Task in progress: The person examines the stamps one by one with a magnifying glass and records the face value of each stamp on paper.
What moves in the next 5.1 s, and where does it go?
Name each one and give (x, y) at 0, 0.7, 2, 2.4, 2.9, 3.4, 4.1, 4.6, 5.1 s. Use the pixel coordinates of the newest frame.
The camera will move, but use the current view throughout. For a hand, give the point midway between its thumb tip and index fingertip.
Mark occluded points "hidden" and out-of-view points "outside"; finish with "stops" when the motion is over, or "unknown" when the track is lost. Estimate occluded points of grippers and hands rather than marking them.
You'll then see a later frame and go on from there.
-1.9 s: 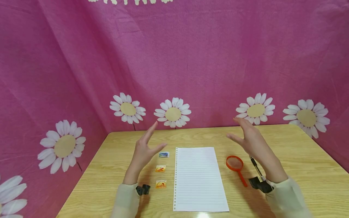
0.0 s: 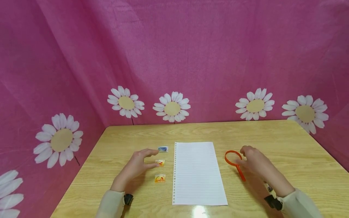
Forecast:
orange magnifying glass: (234, 160) (234, 160) (234, 160) (234, 160) (234, 159) (235, 157) (231, 157) (227, 155) (222, 157)
left hand: (162, 156) (161, 166) (160, 174) stops
right hand: (238, 156) (237, 168) (243, 170) (244, 169) (245, 167) (244, 165) (242, 165) (240, 163) (236, 163)

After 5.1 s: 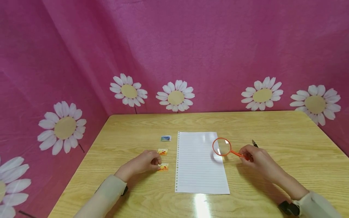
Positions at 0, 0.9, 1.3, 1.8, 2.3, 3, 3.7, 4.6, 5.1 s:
orange magnifying glass: (226, 148) (216, 152) (212, 154) (209, 155) (205, 156) (198, 158) (192, 160) (184, 161) (179, 162)
right hand: (240, 154) (231, 156) (228, 157) (223, 157) (219, 158) (213, 159) (207, 160) (199, 160) (195, 161)

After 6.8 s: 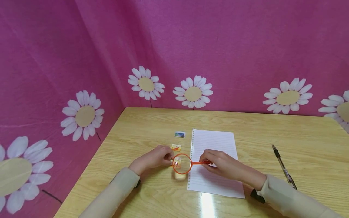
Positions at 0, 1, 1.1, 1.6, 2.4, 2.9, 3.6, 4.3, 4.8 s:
orange magnifying glass: (187, 163) (186, 164) (186, 164) (186, 164) (188, 164) (191, 164) (193, 162) (197, 162) (203, 162)
right hand: (202, 161) (201, 161) (201, 161) (201, 161) (204, 162) (206, 162) (209, 161) (214, 162) (220, 162)

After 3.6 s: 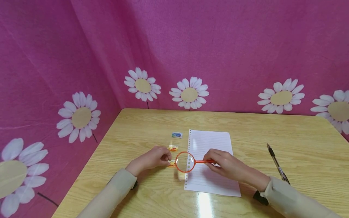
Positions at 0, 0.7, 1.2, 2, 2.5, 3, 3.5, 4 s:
orange magnifying glass: (190, 162) (194, 161) (199, 161) (212, 161) (220, 161) (229, 161) (240, 162) (247, 159)
right hand: (205, 160) (210, 161) (216, 162) (230, 162) (237, 162) (247, 162) (258, 165) (265, 164)

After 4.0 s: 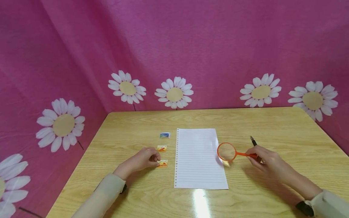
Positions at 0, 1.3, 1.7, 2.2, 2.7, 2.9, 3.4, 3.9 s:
orange magnifying glass: (231, 153) (241, 145) (240, 145) stops
left hand: (162, 160) (162, 160) (162, 160) (162, 160) (162, 161) (163, 161) (171, 164) (176, 171)
right hand: (246, 155) (246, 149) (241, 154) (239, 161) (238, 163) (239, 161) (243, 155) (248, 144)

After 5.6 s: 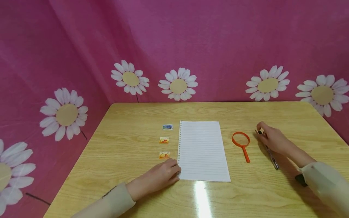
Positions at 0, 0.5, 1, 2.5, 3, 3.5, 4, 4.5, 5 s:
black and clear pen: (268, 150) (268, 148) (258, 143) (250, 139) (236, 139) (221, 138) (212, 137) (208, 136) (206, 137)
right hand: (256, 132) (260, 134) (260, 130) (229, 139) (218, 139) (206, 141) (200, 141) (196, 141) (195, 141)

